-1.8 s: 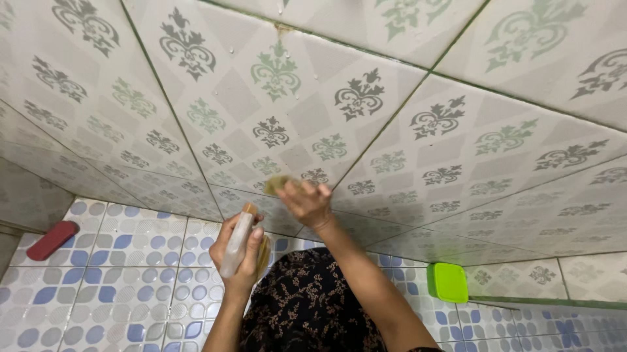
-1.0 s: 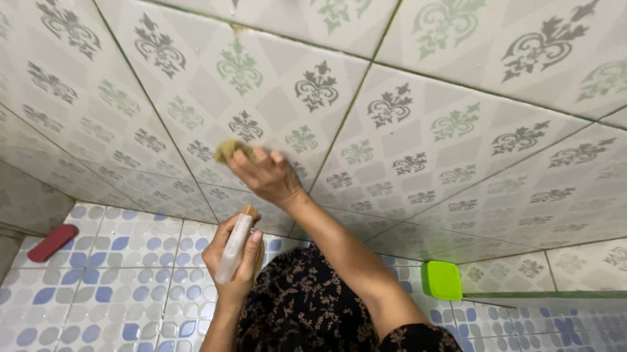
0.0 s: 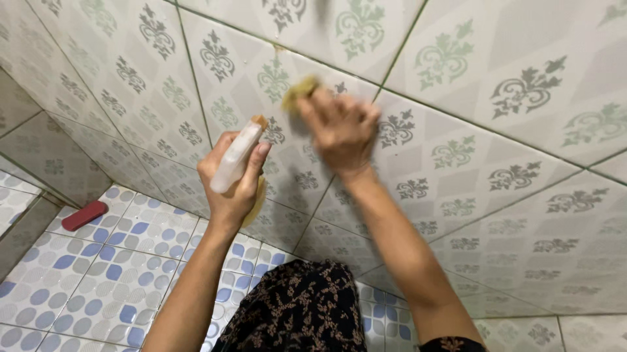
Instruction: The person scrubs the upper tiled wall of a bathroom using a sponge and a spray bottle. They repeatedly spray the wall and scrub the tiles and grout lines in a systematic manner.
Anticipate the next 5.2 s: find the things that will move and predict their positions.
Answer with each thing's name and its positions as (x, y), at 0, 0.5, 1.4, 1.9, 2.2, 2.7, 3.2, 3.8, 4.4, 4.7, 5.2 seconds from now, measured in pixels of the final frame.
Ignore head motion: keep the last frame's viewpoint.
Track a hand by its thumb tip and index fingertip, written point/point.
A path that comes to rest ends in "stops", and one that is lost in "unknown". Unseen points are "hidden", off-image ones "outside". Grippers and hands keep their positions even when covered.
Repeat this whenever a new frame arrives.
yellow-green sponge: (301, 93) (273, 81) (338, 127) (493, 104) (397, 170) (572, 186) (363, 217) (547, 229) outside (480, 234) (515, 189)
spray bottle with white head and orange nozzle: (240, 158) (223, 192) (229, 201) (280, 221) (312, 237) (343, 249) (363, 263) (374, 269) (392, 262) (473, 256) (434, 232)
left hand: (265, 143)/(258, 137) (244, 178)/(239, 164) (252, 187)/(246, 172) (302, 213)/(297, 197) (334, 231)/(330, 214) (367, 251)/(362, 235) (385, 262)/(380, 253) (395, 270)/(391, 250) (418, 266)/(411, 243) (501, 275)/(491, 242) (455, 234)/(451, 221)
right hand: (315, 102)/(305, 88) (284, 101)/(278, 89) (338, 140)/(337, 134) (489, 130)/(488, 111) (401, 181)/(406, 181) (547, 205)/(560, 197) (364, 225)/(372, 223) (521, 240)/(541, 243) outside (470, 241)/(478, 238) (513, 197)/(530, 198)

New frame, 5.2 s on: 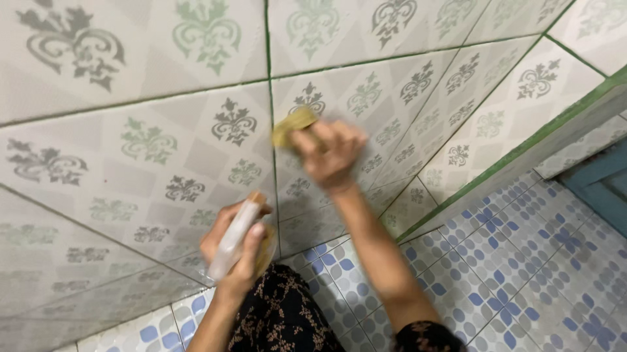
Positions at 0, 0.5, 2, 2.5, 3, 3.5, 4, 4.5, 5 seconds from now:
yellow-green sponge: (294, 126) (287, 85) (295, 118) (373, 163) (404, 189) (279, 247) (363, 214) (402, 189) (360, 202)
spray bottle with white head and orange nozzle: (238, 238) (192, 267) (223, 268) (253, 286) (277, 283) (270, 292) (282, 294) (282, 290) (279, 286)
left hand: (257, 224)/(253, 208) (207, 250)/(202, 231) (240, 250)/(233, 233) (269, 275)/(262, 260) (288, 274)/(284, 262) (281, 282)/(276, 273) (294, 283)/(288, 272) (296, 279)/(290, 266) (295, 274)/(288, 262)
right hand: (300, 133)/(310, 126) (305, 100)/(306, 96) (307, 129)/(309, 124) (364, 176)/(376, 173) (396, 197)/(399, 194) (285, 252)/(290, 248) (357, 222)/(367, 216) (396, 201)/(406, 190) (361, 210)/(362, 205)

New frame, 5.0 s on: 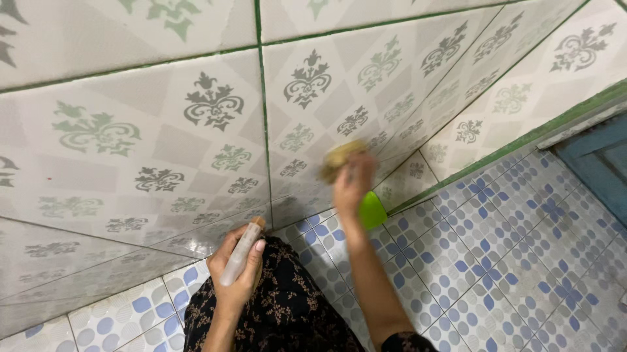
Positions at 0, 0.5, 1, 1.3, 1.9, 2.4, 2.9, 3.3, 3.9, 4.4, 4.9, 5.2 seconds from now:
yellow-green sponge: (345, 154) (270, 184) (339, 141) (342, 130) (273, 192) (343, 142) (405, 110) (321, 167) (458, 95) (431, 87) (364, 183) (477, 93)
spray bottle with white head and orange nozzle: (242, 253) (230, 257) (217, 247) (215, 231) (246, 229) (202, 260) (228, 262) (311, 228) (286, 257) (294, 262) (316, 280) (335, 286)
left hand: (262, 239)/(254, 224) (249, 242)/(241, 227) (237, 233)/(227, 217) (239, 221)/(229, 203) (266, 221)/(262, 209) (223, 242)/(216, 225) (250, 249)/(241, 226) (330, 218)/(324, 202) (304, 240)/(295, 222) (313, 245)/(301, 225) (339, 264)/(327, 245) (356, 272)/(346, 257)
right hand: (346, 163)/(347, 157) (282, 186)/(280, 183) (334, 155)/(340, 144) (347, 145)/(347, 132) (274, 204)/(278, 197) (332, 157)/(353, 148) (401, 126)/(407, 113) (322, 178)/(332, 165) (446, 111)/(457, 100) (427, 108)/(436, 96) (380, 184)/(377, 178) (462, 119)/(467, 107)

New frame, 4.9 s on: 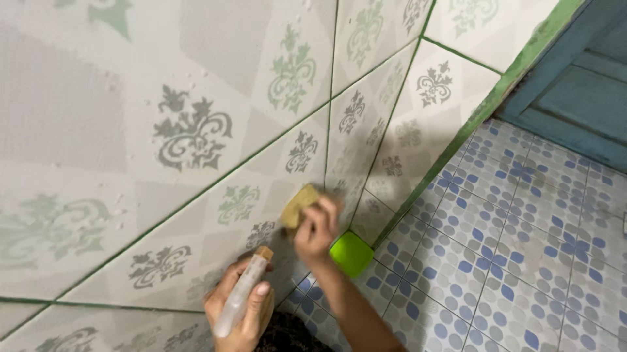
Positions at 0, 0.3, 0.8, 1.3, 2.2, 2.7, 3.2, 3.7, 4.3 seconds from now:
yellow-green sponge: (299, 204) (393, 122) (288, 238) (259, 227) (193, 262) (166, 187) (181, 245) (177, 252) (183, 219)
spray bottle with white head and orange nozzle: (244, 292) (258, 298) (234, 304) (203, 313) (161, 331) (140, 336) (143, 333) (139, 313) (131, 327)
left hand: (266, 277)/(261, 261) (277, 284)/(276, 272) (252, 295)/(244, 278) (217, 301)/(211, 289) (168, 316)/(174, 308) (150, 322)/(150, 309) (152, 318)/(151, 305) (146, 301)/(153, 292) (140, 310)/(140, 298)
right hand: (313, 205)/(312, 199) (382, 144)/(388, 135) (297, 239)/(296, 234) (259, 225)/(263, 229) (202, 263)/(197, 264) (164, 207)/(162, 204) (190, 243)/(183, 241) (184, 256)/(182, 251) (183, 226)/(183, 227)

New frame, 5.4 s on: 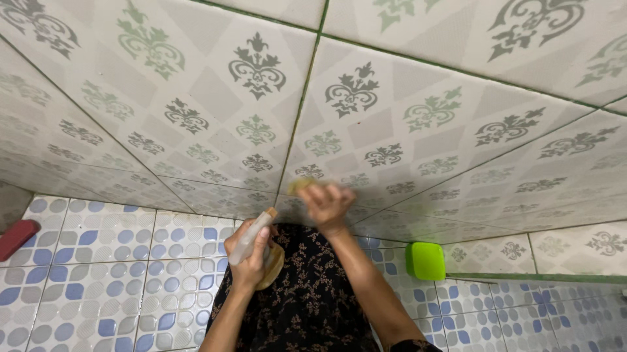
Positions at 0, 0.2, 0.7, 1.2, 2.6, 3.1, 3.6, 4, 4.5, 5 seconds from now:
yellow-green sponge: (301, 185) (381, 120) (285, 178) (269, 172) (246, 89) (303, 154) (309, 185) (417, 95) (310, 197) (410, 141)
spray bottle with white head and orange nozzle: (253, 238) (249, 236) (236, 241) (239, 236) (203, 235) (216, 237) (277, 221) (277, 226) (281, 232) (287, 238)
left hand: (266, 227)/(271, 221) (263, 226)/(267, 222) (251, 228)/(248, 214) (252, 224)/(247, 207) (217, 220)/(215, 205) (232, 223)/(229, 208) (293, 213)/(295, 201) (293, 216)/(296, 210) (295, 224)/(292, 212) (303, 231)/(298, 219)
right hand: (311, 186)/(312, 183) (371, 148)/(365, 139) (281, 193)/(284, 176) (276, 179)/(270, 177) (247, 109)/(241, 103) (307, 159)/(317, 157) (318, 188)/(313, 185) (407, 127)/(410, 115) (314, 200)/(313, 198) (395, 163)/(399, 157)

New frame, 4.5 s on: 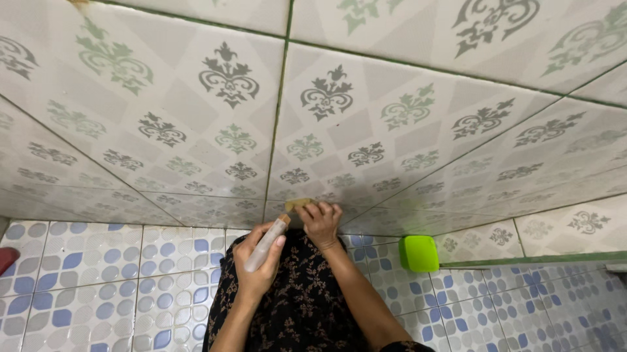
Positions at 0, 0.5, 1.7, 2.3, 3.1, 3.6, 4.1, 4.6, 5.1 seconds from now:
yellow-green sponge: (298, 204) (389, 144) (243, 219) (229, 228) (244, 223) (243, 207) (254, 177) (248, 231) (228, 215)
spray bottle with white head and orange nozzle: (267, 244) (275, 249) (216, 271) (197, 280) (205, 262) (211, 258) (198, 263) (204, 265) (193, 261)
left hand: (282, 236)/(278, 223) (290, 242)/(285, 230) (225, 257)/(225, 253) (205, 269)/(203, 261) (217, 253)/(213, 242) (217, 243)/(224, 251) (204, 251)/(203, 246) (213, 257)/(208, 247) (199, 249)/(201, 250)
right hand: (302, 207)/(301, 206) (376, 166)/(379, 161) (250, 226)/(249, 221) (236, 232)/(229, 225) (250, 228)/(247, 224) (255, 215)/(248, 208) (263, 186)/(256, 185) (257, 235)/(249, 229) (237, 222)/(236, 222)

